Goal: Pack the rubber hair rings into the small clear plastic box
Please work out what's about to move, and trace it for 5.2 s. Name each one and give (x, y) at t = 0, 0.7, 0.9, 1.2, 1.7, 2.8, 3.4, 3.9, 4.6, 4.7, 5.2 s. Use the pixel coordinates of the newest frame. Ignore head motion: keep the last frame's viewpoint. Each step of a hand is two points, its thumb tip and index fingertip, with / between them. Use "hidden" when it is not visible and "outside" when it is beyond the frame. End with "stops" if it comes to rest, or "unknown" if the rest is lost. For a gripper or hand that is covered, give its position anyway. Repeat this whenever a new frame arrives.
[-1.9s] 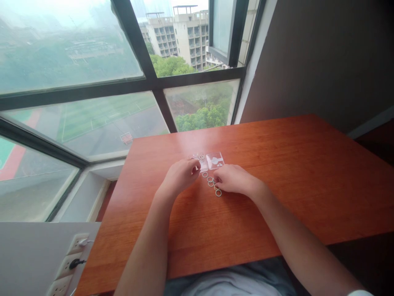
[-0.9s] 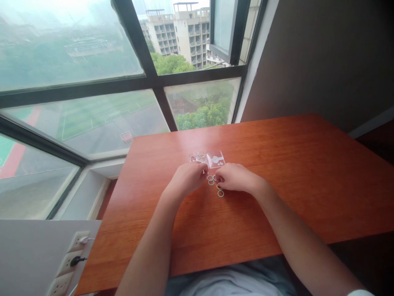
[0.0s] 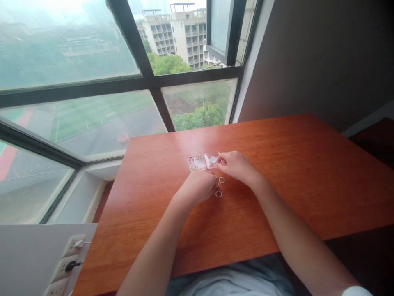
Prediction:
white rubber hair ring: (203, 174) (203, 174) (203, 174) (203, 174) hidden (203, 172) (201, 166) hidden hidden hidden hidden
white rubber hair ring: (208, 178) (208, 178) (208, 178) (208, 178) (208, 178) (208, 178) (208, 178) (208, 178) (208, 178) (208, 178) (207, 163)
left hand: (213, 185)/(212, 190) (195, 169)/(197, 172) (190, 168)/(191, 171) (187, 167)/(189, 169) (186, 169)/(187, 172) (200, 174)/(202, 177) (199, 168)/(201, 170) (190, 160)/(185, 155) (198, 163)/(196, 155) (198, 163)/(197, 155) (198, 165)/(198, 169)
right hand: (219, 164)/(219, 165) (218, 165)/(218, 165) (217, 166)/(217, 166) (213, 164)/(214, 165) (201, 166)/(199, 165) (214, 165)/(213, 167) (215, 166)/(213, 168) (216, 169)/(213, 170) (213, 180)/(210, 182) (212, 180)/(210, 183) (210, 164)/(209, 165)

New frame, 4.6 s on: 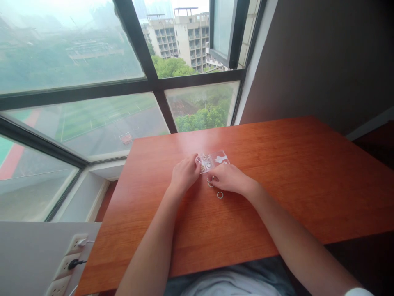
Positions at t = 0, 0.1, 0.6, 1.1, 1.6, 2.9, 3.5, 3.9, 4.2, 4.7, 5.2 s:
white rubber hair ring: (210, 178) (210, 178) (209, 164) hidden hidden hidden hidden hidden hidden hidden hidden
left hand: (200, 164)/(198, 156) (200, 164)/(199, 156) (200, 166)/(199, 170) (204, 184)/(206, 187) (207, 183)/(210, 187) (202, 166)/(205, 164) (198, 165)/(201, 164) (201, 168)/(203, 167) (202, 169)/(204, 170) (214, 180)/(214, 182) (214, 174)/(215, 177)
right hand: (214, 181)/(212, 183) (214, 181)/(212, 184) (212, 165)/(211, 166) (216, 163)/(214, 163) (217, 165)/(216, 166) (219, 168)/(218, 170) (221, 178)/(217, 181) (217, 166)/(215, 167) (216, 164)/(215, 164) (219, 163)/(218, 163) (221, 164)/(220, 165)

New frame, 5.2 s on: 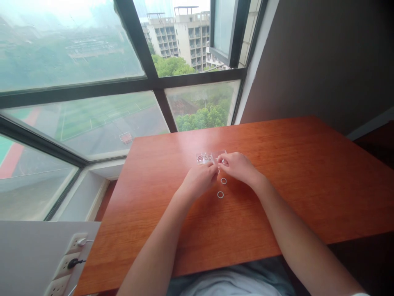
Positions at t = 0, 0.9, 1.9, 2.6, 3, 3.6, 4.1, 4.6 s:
white rubber hair ring: (223, 181) (222, 181) (214, 158) hidden hidden hidden hidden hidden
left hand: (214, 173)/(214, 176) (199, 165)/(200, 167) (207, 178)/(209, 181) (216, 183)/(215, 187) (206, 163)/(206, 165) (205, 170)/(197, 152) (206, 173)/(199, 155) (206, 172)/(199, 155)
right hand: (221, 164)/(220, 165) (226, 179)/(224, 180) (216, 161)/(215, 160) (220, 158)/(218, 158) (220, 158)/(218, 158) (228, 156)/(229, 158) (229, 157)/(227, 155) (221, 159)/(216, 154)

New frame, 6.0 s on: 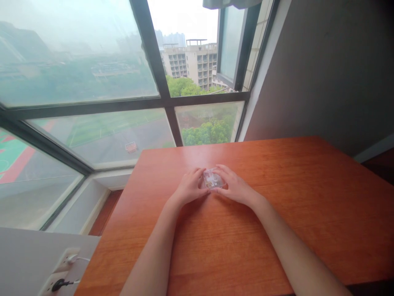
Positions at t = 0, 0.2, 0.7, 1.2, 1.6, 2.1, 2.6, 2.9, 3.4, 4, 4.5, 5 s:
small clear plastic box with hinged lid: (213, 179) (213, 180) (215, 180) (216, 179) (215, 180) (215, 181) (214, 179) (209, 178) (212, 178) (235, 176) (252, 175) (252, 175)
left hand: (210, 191)/(209, 171) (211, 191)/(208, 169) (213, 191)/(210, 169) (213, 190)/(211, 172) (212, 189)/(211, 173) (212, 190)/(210, 173) (211, 190)/(210, 174) (206, 179)/(207, 172) (206, 176)/(207, 174) (206, 178)/(207, 176) (205, 188)/(216, 179) (207, 188)/(217, 179)
right hand: (215, 191)/(211, 173) (215, 190)/(212, 173) (214, 190)/(212, 175) (215, 189)/(212, 174) (221, 182)/(213, 174) (221, 182)/(213, 173) (214, 184)/(210, 173) (209, 187)/(204, 174) (211, 188)/(206, 175) (239, 171)/(239, 165) (206, 196)/(199, 188) (208, 195)/(202, 189)

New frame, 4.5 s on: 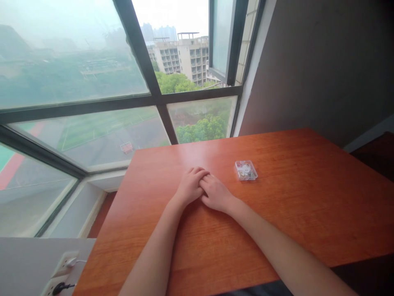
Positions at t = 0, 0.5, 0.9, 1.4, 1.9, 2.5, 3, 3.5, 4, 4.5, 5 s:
left hand: (201, 185)/(211, 176) (202, 185)/(211, 175) (205, 182)/(211, 178) stops
right hand: (202, 193)/(194, 185) (204, 192)/(197, 186) (211, 182)/(203, 182) (217, 177)/(212, 179) (219, 178)/(214, 180) (210, 185)/(202, 186) stops

